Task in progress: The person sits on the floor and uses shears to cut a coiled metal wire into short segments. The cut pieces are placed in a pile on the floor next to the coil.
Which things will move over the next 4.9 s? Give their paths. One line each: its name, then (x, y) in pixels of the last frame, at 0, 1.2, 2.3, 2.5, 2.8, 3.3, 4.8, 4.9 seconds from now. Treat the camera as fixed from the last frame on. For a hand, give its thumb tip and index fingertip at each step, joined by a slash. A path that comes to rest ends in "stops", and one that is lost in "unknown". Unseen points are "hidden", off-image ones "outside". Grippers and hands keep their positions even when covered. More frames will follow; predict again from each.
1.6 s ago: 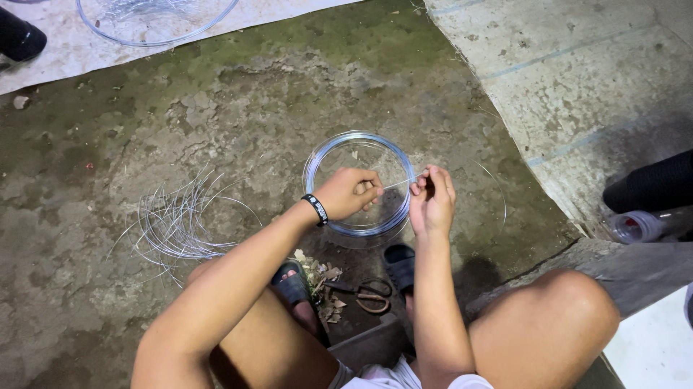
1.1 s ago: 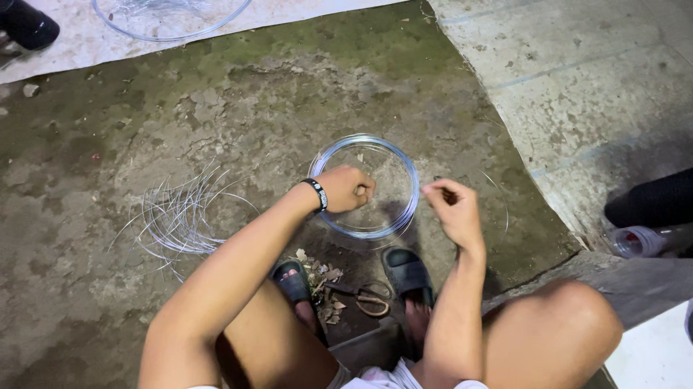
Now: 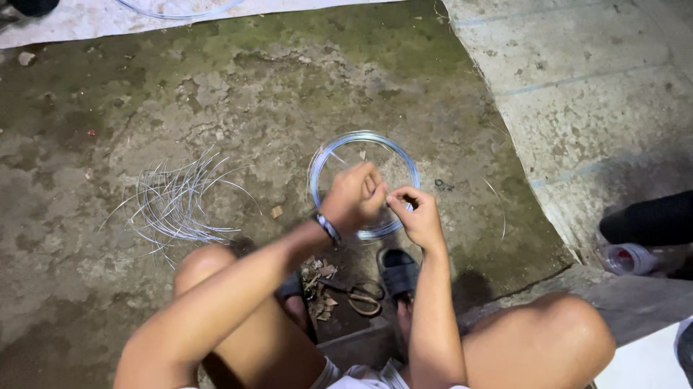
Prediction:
short straight wire piece: (357, 173) (351, 149) (358, 149) (355, 151) (365, 151) (369, 153) stops
left hand: (381, 189)/(373, 184) (360, 163)/(362, 164) (362, 160)/(364, 160) (351, 145)/(353, 146) (370, 167)/(371, 167) stops
right hand: (389, 200)/(390, 200) (384, 197)/(384, 197) (383, 194)/(383, 195) (382, 199)/(382, 200) (379, 198)/(380, 196) (378, 195)/(378, 196) (378, 187)/(377, 187) (375, 185)/(375, 185)

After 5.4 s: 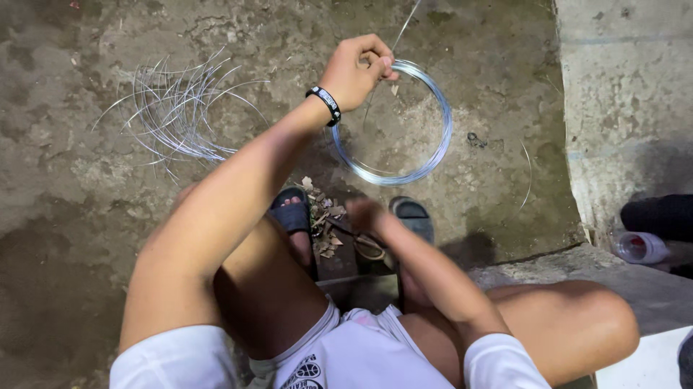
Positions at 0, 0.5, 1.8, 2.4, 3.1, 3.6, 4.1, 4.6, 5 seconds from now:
metal shears: (363, 244) (360, 231) (545, 171) (487, 155) (488, 147) (473, 151) (477, 151) (473, 152) (472, 155)
short straight wire piece: (390, 54) (409, 51) (431, 74) (433, 99) (436, 115) (435, 121) (435, 121) (435, 123) (437, 127)
left hand: (388, 59)/(389, 63) (397, 66)/(398, 69) (412, 84)/(417, 87) (425, 105)/(424, 111) (428, 117)/(428, 122) (432, 123)/(430, 129) (424, 122)/(428, 131) (429, 124)/(428, 131) (430, 129)/(428, 135)
right hand: (352, 219)/(353, 213) (366, 232)/(363, 217) (491, 178)/(453, 140) (440, 167)/(444, 137) (445, 169)/(440, 145) (434, 168)/(426, 132) (426, 166)/(421, 133) (434, 166)/(423, 137) (437, 169)/(423, 142)

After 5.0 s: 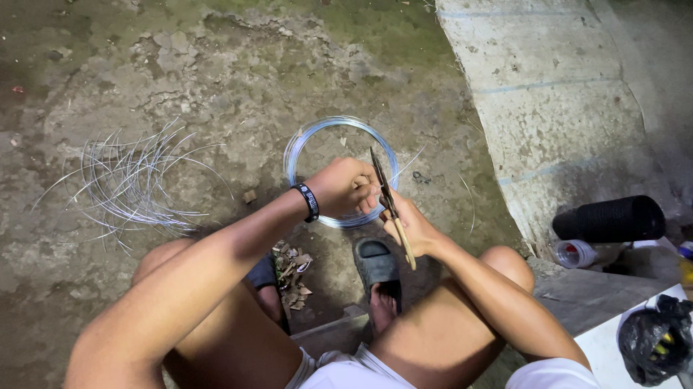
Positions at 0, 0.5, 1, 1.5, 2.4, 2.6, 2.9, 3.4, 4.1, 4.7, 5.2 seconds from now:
metal shears: (392, 209) (392, 208) (392, 204) (413, 176) (415, 173) (407, 171) (405, 185) (387, 205) (363, 234) (337, 289) (341, 290)
short straight wire piece: (380, 187) (380, 186) (378, 183) (384, 180) (372, 181) (312, 125) (150, 91) (129, 187) (311, 121) (292, 126) (313, 128)
thin curved wire segment: hidden hidden (374, 186) (385, 181) (375, 183) (310, 130) (153, 103) (126, 183) hidden hidden hidden
left hand: (374, 189)/(374, 194) (375, 187)/(375, 194) (372, 183)/(373, 188) (379, 180)/(380, 185) (371, 177)/(373, 181) (309, 137)/(312, 137) (150, 104)/(150, 93) (135, 212)/(138, 197) (304, 128)/(309, 141) (286, 130)/(289, 137) (302, 136)/(305, 141)
right hand: (386, 222)/(371, 200) (385, 222)/(371, 199) (380, 214)/(376, 197) (390, 180)/(390, 179) (394, 177)/(396, 177) (394, 174)/(396, 176) (400, 185)/(401, 189) (393, 210)/(395, 210) (357, 220)/(357, 215) (342, 286)/(340, 280) (346, 237)/(338, 226)

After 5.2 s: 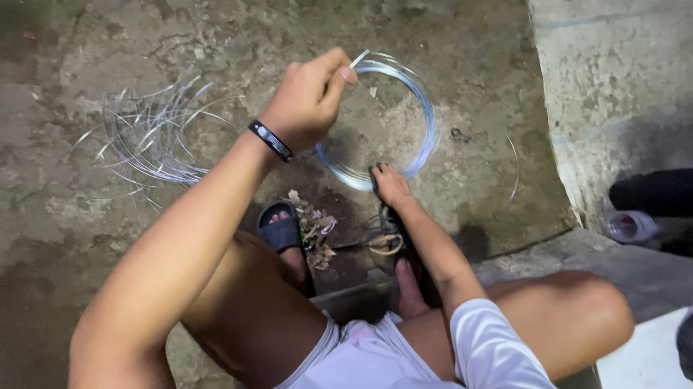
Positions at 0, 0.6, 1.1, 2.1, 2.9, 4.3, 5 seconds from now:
short straight wire piece: (356, 62) (362, 62) (360, 70) (357, 71) (351, 56) (350, 47) (424, 65)
left hand: (343, 72)/(346, 79) (349, 70)/(354, 77) (354, 73)/(358, 79) (350, 74)/(353, 82) (340, 64)/(343, 72) (340, 59)/(342, 58) (405, 92)/(418, 87)
right hand: (381, 182)/(373, 171) (379, 179)/(375, 168) (416, 162)/(420, 157) (433, 157)/(436, 159) (407, 150)/(416, 143) (324, 141)/(331, 133) (462, 73)/(462, 80)

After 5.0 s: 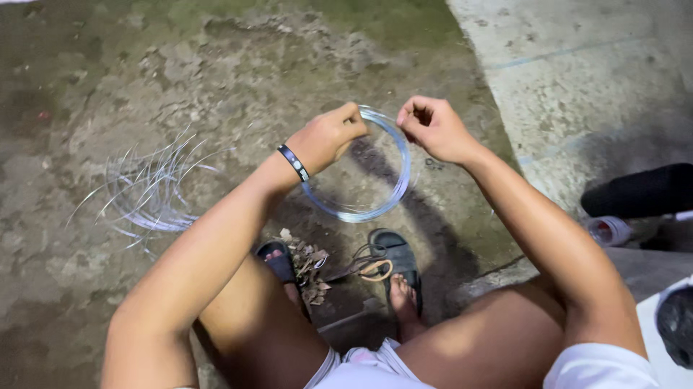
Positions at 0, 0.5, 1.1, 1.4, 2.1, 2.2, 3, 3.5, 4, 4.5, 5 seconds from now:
short straight wire piece: (365, 117) (434, 155) (442, 150) (426, 139) (421, 152) (421, 152) (420, 153) (419, 153) (417, 151) (424, 156) (422, 156)
left hand: (355, 138)/(364, 133) (418, 166)/(429, 161) (420, 161)/(436, 151) (429, 150)/(430, 145) (424, 158)/(426, 150) (423, 159)/(424, 151) (424, 162)/(422, 152) (427, 161)/(423, 151) (417, 155)/(417, 148) (428, 165)/(429, 159) (425, 162)/(423, 159)
right hand: (401, 119)/(402, 125) (440, 157)/(441, 162) (440, 160)/(439, 166) (443, 156)/(442, 163) (437, 171)/(437, 175) (437, 172)/(436, 176) (437, 175)/(438, 177) (436, 175)/(438, 176) (440, 175)/(441, 175) stops

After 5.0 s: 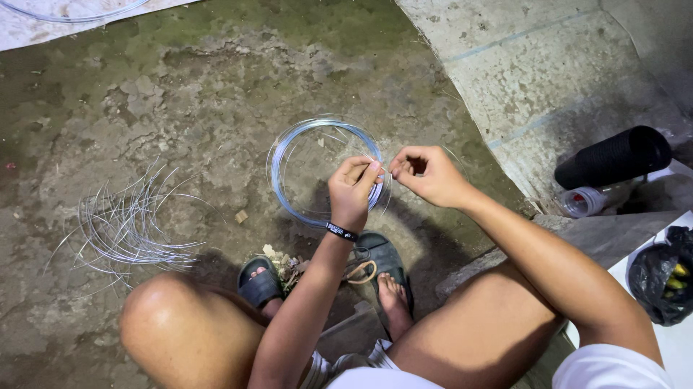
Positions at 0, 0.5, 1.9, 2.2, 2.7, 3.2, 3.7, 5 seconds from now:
short straight wire piece: (370, 160) (371, 160) (359, 156) (349, 152) (367, 161) (356, 158) (367, 165) (370, 172)
left hand: (375, 166)/(374, 163) (376, 166)/(372, 161) (364, 161)/(363, 155) (351, 157)/(349, 150) (376, 168)/(373, 162) (355, 162)/(354, 154) (372, 171)/(370, 164) (373, 173)/(371, 166)

